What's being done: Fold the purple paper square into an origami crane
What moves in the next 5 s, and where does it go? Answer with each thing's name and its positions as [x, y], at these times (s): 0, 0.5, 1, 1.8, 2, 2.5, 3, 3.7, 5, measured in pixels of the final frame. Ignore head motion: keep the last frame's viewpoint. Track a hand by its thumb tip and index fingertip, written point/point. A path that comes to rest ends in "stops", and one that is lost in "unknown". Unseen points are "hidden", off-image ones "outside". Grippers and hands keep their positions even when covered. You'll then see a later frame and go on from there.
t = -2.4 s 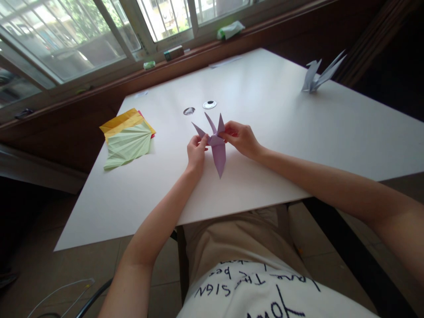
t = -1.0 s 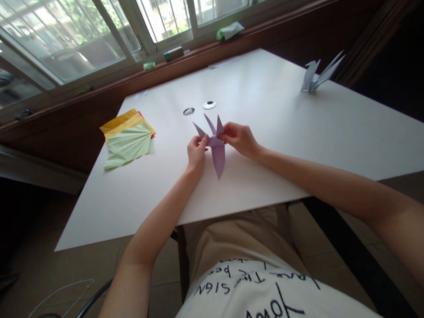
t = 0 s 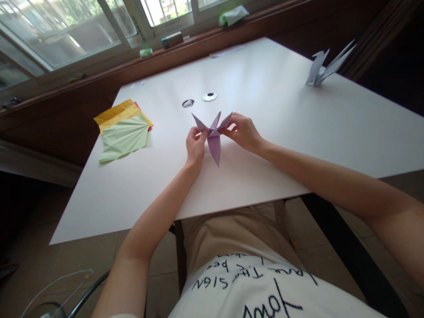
purple origami crane: [213, 136] [213, 134] [216, 136] [214, 130] [214, 130] [215, 131] [216, 129] [208, 130] [217, 125]
left hand: [208, 128]/[206, 132] [206, 127]/[204, 130] [214, 131]/[212, 133] [210, 129]/[209, 129] [209, 128]/[208, 130] [213, 133]/[213, 132] [194, 121]/[203, 124] [207, 125]/[205, 121] [205, 123]/[204, 125]

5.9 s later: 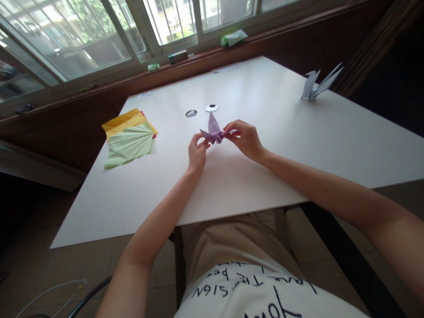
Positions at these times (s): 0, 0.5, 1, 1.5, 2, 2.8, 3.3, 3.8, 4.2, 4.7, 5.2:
purple origami crane: [215, 133] [215, 132] [217, 142] [225, 146] [222, 151] [224, 152] [223, 154] [225, 146] stops
left hand: [211, 137]/[208, 137] [209, 135]/[208, 133] [211, 139]/[211, 142] [218, 140]/[220, 145] [216, 136]/[224, 139] [217, 136]/[227, 140] [217, 136]/[226, 141] [219, 143]/[218, 141] stops
right hand: [221, 135]/[224, 135] [222, 132]/[226, 131] [222, 134]/[225, 132] [221, 138]/[222, 139] [221, 143]/[220, 147] [223, 142]/[217, 148] [222, 144]/[217, 148] [220, 142]/[221, 147] [221, 141]/[222, 145] stops

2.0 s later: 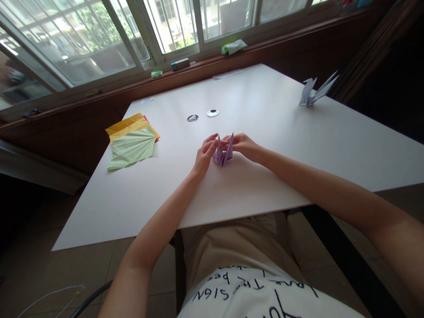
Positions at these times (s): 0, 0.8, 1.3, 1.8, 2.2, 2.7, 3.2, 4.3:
purple origami crane: [223, 155] [225, 156] [224, 158] [225, 150] [226, 150] stops
left hand: [217, 140]/[225, 143] [219, 141]/[228, 144] [218, 140]/[227, 145] [220, 147]/[219, 145] [219, 146]/[218, 145] [219, 146]/[218, 145] [219, 149]/[218, 146] [220, 144]/[218, 146]

